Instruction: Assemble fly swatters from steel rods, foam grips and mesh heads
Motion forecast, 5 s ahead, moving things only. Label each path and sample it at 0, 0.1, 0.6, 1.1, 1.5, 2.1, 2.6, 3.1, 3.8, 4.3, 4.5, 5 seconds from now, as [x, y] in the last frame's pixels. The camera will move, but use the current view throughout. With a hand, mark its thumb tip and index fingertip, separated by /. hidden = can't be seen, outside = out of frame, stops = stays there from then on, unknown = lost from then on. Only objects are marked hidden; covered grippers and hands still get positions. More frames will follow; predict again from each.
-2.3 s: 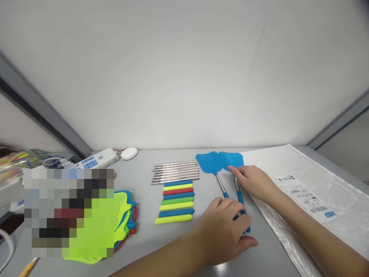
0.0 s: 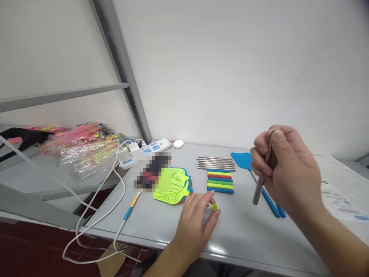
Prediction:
neon yellow foam grip: [213, 205] [219, 211] [212, 216] [215, 213] [215, 210] [211, 207] [210, 209] [208, 209] [209, 209] [205, 209] [204, 204] [209, 192]
telescopic steel rod: [264, 175] [259, 185] [253, 173] [248, 188] [244, 200] [243, 195] [238, 192] [236, 193] [236, 191] [225, 194] [218, 189] [243, 171]
left hand: [213, 210]/[216, 195] [220, 216]/[225, 203] [225, 221]/[220, 214] [226, 218]/[225, 213] [225, 212]/[225, 211] [220, 208]/[220, 213] [218, 210]/[217, 215] [218, 210]/[217, 212] [218, 211]/[217, 211] [212, 209]/[215, 208] [213, 206]/[216, 206] [187, 161]/[204, 167]
right hand: [273, 131]/[268, 140] [278, 136]/[269, 152] [288, 126]/[277, 155] [262, 145]/[255, 180] [253, 151]/[247, 187] [264, 149]/[257, 188] [263, 142]/[255, 175] [269, 143]/[258, 177] [269, 142]/[262, 176] [234, 161]/[232, 190] [213, 173]/[204, 163] [261, 150]/[277, 140]

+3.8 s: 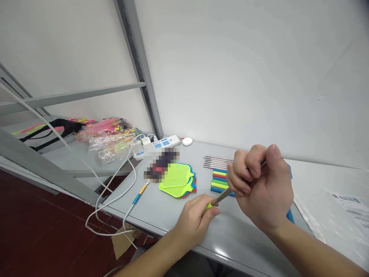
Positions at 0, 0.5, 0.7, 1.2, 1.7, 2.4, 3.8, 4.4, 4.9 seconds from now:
neon yellow foam grip: [209, 206] [205, 205] [204, 200] [206, 188] [196, 207] [207, 196] [211, 224] [196, 238] [150, 236]
telescopic steel rod: [232, 189] [220, 191] [216, 186] [242, 171] [243, 236] [233, 206] [238, 217] [218, 230] [162, 190]
left hand: [217, 209]/[217, 209] [211, 206]/[215, 206] [212, 203]/[216, 204] [190, 157]/[205, 164] [175, 152]/[179, 167] [192, 154]/[213, 181] [192, 236]/[183, 248] [197, 249]/[188, 255] [159, 197]/[161, 218]
right hand: [271, 143]/[261, 178] [233, 160]/[227, 188] [213, 171]/[205, 160] [264, 151]/[279, 142] [255, 242]/[246, 242] [234, 213]/[243, 224] [240, 219]/[247, 225] [220, 231]/[228, 240] [175, 191]/[176, 169]

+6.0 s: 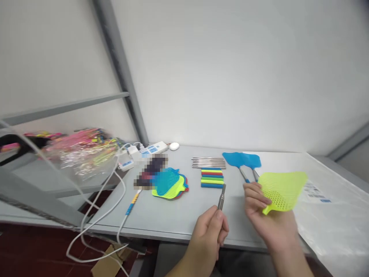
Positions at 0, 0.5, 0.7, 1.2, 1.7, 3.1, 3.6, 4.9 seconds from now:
neon yellow foam grip: [191, 240] [231, 250] [231, 228] [229, 223] [230, 223] hidden hidden [228, 240]
telescopic steel rod: [221, 200] [248, 238] [247, 218] [246, 215] [245, 215] [238, 214] [232, 206] [243, 213]
neon yellow mesh swatter head: [282, 190] [299, 201] [294, 190] [285, 190] [287, 192] [269, 178] [260, 177] [268, 178]
left hand: [221, 211]/[224, 233] [246, 240]/[242, 255] [244, 222]/[238, 236] [242, 219]/[232, 231] [243, 219]/[233, 231] [235, 211]/[240, 238] [231, 207]/[228, 227] [246, 201]/[246, 217]
right hand: [262, 191]/[269, 190] [268, 179]/[279, 188] [266, 169]/[275, 179] [260, 171]/[267, 180] [262, 172]/[268, 182] [267, 185]/[263, 191] [247, 183]/[242, 185] [250, 187]/[246, 183]

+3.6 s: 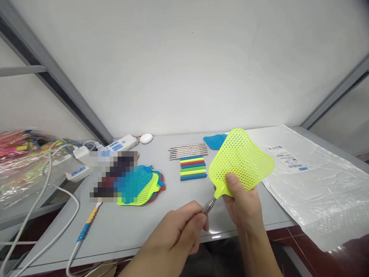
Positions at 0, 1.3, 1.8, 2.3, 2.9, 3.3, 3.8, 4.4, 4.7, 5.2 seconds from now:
neon yellow foam grip: hidden [204, 258] [189, 268] [185, 262] [181, 256] [178, 251] [186, 254] [178, 249] [175, 247] [169, 243]
telescopic steel rod: [208, 208] [222, 213] [233, 198] [242, 192] [227, 172] [237, 177] [247, 181] [243, 170] [242, 173] [254, 170]
neon yellow mesh swatter head: [240, 163] [249, 163] [264, 161] [283, 154] [263, 129] [287, 130] [302, 133] [301, 117] [308, 115] [336, 114]
left hand: [206, 211]/[206, 235] [226, 197]/[226, 218] [229, 206]/[226, 231] [233, 206]/[225, 233] [219, 187]/[213, 204] [224, 196]/[214, 218] [232, 200]/[224, 223] [224, 196]/[215, 219] [216, 200]/[206, 225] [220, 199]/[209, 220]
right hand: [225, 174]/[221, 176] [229, 178]/[224, 173] [241, 172]/[240, 168] [260, 161]/[259, 165] [226, 168]/[216, 177] [244, 167]/[234, 174] [261, 164]/[249, 169] [248, 164]/[238, 171] [249, 162]/[239, 170] [268, 158]/[256, 158]

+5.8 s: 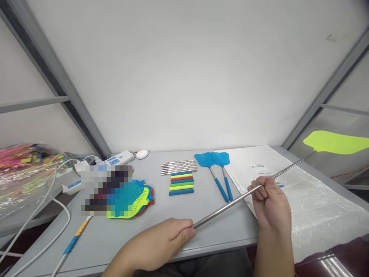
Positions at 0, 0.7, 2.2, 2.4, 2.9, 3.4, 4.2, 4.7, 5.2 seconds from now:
neon yellow foam grip: hidden hidden [127, 190] [124, 189] [146, 187] [151, 194] [123, 197] [122, 201] [169, 199]
telescopic steel rod: [254, 190] [231, 183] [224, 182] [222, 181] [231, 189] [234, 186] [216, 189] [217, 190] [222, 196]
neon yellow mesh swatter head: [337, 143] [319, 144] [301, 175] [295, 173] [304, 186] [292, 175] [287, 180] [283, 179] [276, 194]
left hand: [197, 226]/[184, 246] [164, 217]/[157, 233] [119, 184]/[127, 187] [117, 186]/[124, 187] [137, 182]/[144, 185] [154, 188]/[161, 190] [118, 192]/[131, 192] [125, 194]/[136, 197] [172, 194]/[181, 198]
right hand: [269, 175]/[261, 182] [241, 175]/[234, 180] [231, 177]/[226, 180] [231, 178]/[225, 179] [215, 186]/[212, 184] [212, 186]/[209, 185] [253, 180]/[247, 182] [247, 181]/[243, 185] [202, 196]/[199, 196]

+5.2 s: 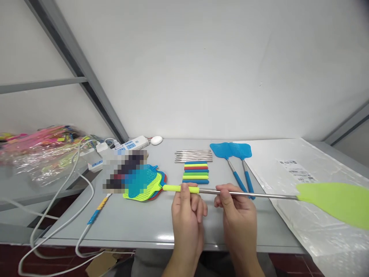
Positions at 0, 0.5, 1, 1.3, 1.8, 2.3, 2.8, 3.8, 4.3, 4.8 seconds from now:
neon yellow foam grip: [181, 189] [155, 188] [149, 190] [162, 193] [179, 184] [246, 200] [248, 173] [241, 175] [243, 181] [241, 186]
telescopic steel rod: [245, 194] [210, 186] [207, 184] [199, 187] [213, 181] [272, 183] [242, 157] [236, 163] [238, 165] [234, 167]
neon yellow mesh swatter head: [337, 203] [284, 185] [274, 177] [243, 181] [257, 175] [342, 139] [233, 136] [229, 146] [232, 148] [226, 151]
left hand: [185, 184]/[195, 189] [154, 182]/[161, 184] [145, 183]/[153, 188] [158, 184]/[172, 188] [164, 183]/[167, 183] [230, 198]/[234, 218] [230, 201]/[235, 211] [148, 192]/[150, 192] [152, 192]/[154, 193] [176, 197]/[181, 199]
right hand: [220, 190]/[216, 190] [259, 177]/[238, 177] [269, 180]/[269, 176] [237, 185]/[234, 184] [251, 179]/[252, 171] [234, 189]/[233, 173] [247, 174]/[244, 172] [244, 176]/[244, 176] [236, 184]/[243, 174] [205, 192]/[205, 180]

